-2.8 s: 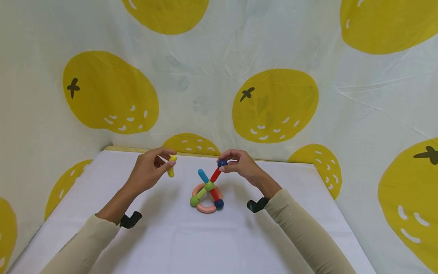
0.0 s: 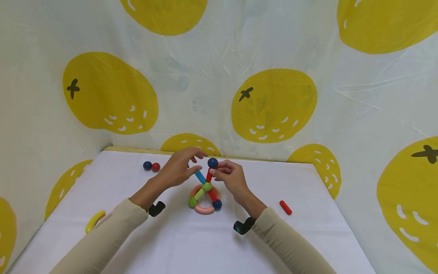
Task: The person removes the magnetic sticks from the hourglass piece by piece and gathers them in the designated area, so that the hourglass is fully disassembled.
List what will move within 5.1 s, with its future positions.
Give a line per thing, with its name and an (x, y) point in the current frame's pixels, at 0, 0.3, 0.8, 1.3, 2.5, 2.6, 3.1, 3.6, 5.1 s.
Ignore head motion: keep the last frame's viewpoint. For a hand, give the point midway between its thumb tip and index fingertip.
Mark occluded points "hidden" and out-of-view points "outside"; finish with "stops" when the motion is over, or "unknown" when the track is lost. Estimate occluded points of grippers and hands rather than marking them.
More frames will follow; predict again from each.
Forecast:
dark blue magnetic ball: (213, 163) (213, 163) (209, 161) (191, 153) (137, 164) (136, 164) stops
red magnetic stick: (209, 175) (209, 175) (208, 175) (209, 174) (208, 174) (209, 174) (208, 174) (210, 173) (231, 171)
left hand: (208, 163) (216, 165) (215, 164) (197, 155) (141, 165) (140, 166) (142, 163) (177, 167) (210, 187)
right hand: (216, 168) (216, 170) (215, 170) (215, 170) (215, 171) (214, 172) (214, 172) (212, 175) (234, 176)

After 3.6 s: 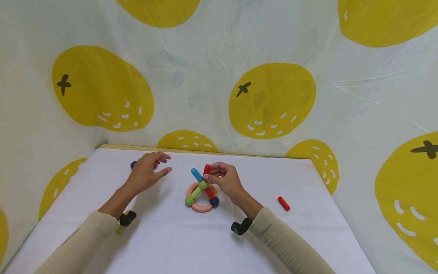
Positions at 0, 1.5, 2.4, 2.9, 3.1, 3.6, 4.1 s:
red magnetic stick: (207, 171) (229, 169) (286, 190) (287, 199) stops
left hand: (173, 165) (207, 185) stops
right hand: (210, 173) (232, 173) (294, 197) (297, 203) (293, 199) (258, 185) (216, 178)

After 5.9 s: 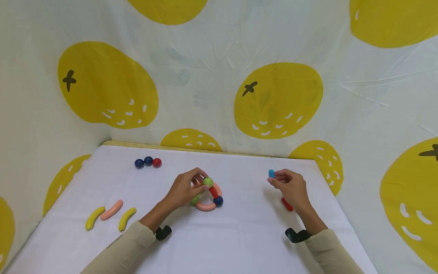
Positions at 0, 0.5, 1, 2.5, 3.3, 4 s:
light blue magnetic stick: (272, 175) (297, 187) (297, 200) stops
light green magnetic ball: (208, 182) (208, 182) (208, 182) (218, 186) (217, 184) (213, 180)
red magnetic stick: (214, 192) (214, 192) (214, 192) (224, 192) (223, 192) (221, 189)
pink magnetic ring with three balls: (206, 196) (206, 196) (206, 196) (217, 199) stops
right hand: (276, 177) (301, 190) (304, 199) (223, 188) stops

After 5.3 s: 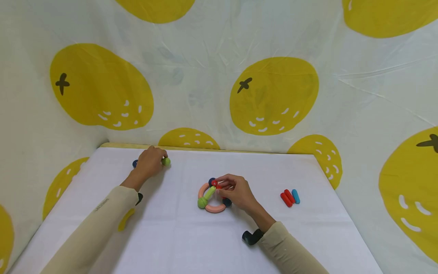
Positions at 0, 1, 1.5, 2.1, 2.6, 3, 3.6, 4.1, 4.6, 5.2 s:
red magnetic stick: (220, 187) (219, 188) (219, 188) (219, 187) (219, 187) (219, 187) (220, 188) (222, 192) (230, 187) (276, 184)
left hand: (168, 162) (197, 182) (212, 198) (211, 199) (211, 197) (209, 195) (211, 200) stops
right hand: (220, 188) (220, 187) (219, 186) (218, 187) (218, 187) (218, 187) (218, 187) (226, 197) (233, 192) (282, 189)

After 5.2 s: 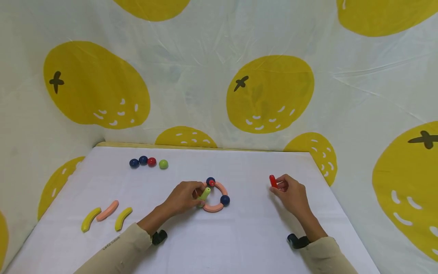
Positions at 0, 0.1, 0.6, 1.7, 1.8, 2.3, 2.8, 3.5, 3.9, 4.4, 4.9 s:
red magnetic stick: (273, 181) (285, 183) (298, 191) stops
red magnetic stick: (211, 183) (211, 183) (211, 183) (211, 183) (211, 183) (214, 184) (217, 174) (244, 172) (263, 178) (274, 189) (274, 191)
right hand: (278, 186) (290, 188) (306, 198) (234, 182) (227, 183) (216, 185) (217, 179) (247, 176) (268, 183) (280, 195) (274, 189)

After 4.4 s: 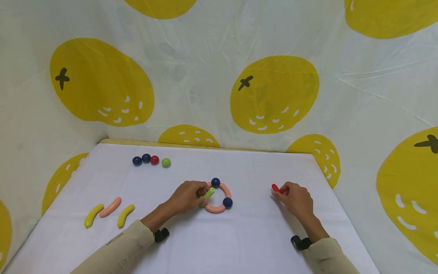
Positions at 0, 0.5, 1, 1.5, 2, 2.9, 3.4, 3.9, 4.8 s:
light green magnetic stick: (209, 193) (209, 194) (209, 194) (210, 193) (219, 191) (273, 193) (272, 195) stops
right hand: (283, 196) (276, 190) (236, 190) (215, 194) (224, 192) (281, 198) (270, 196) (233, 199) (218, 210)

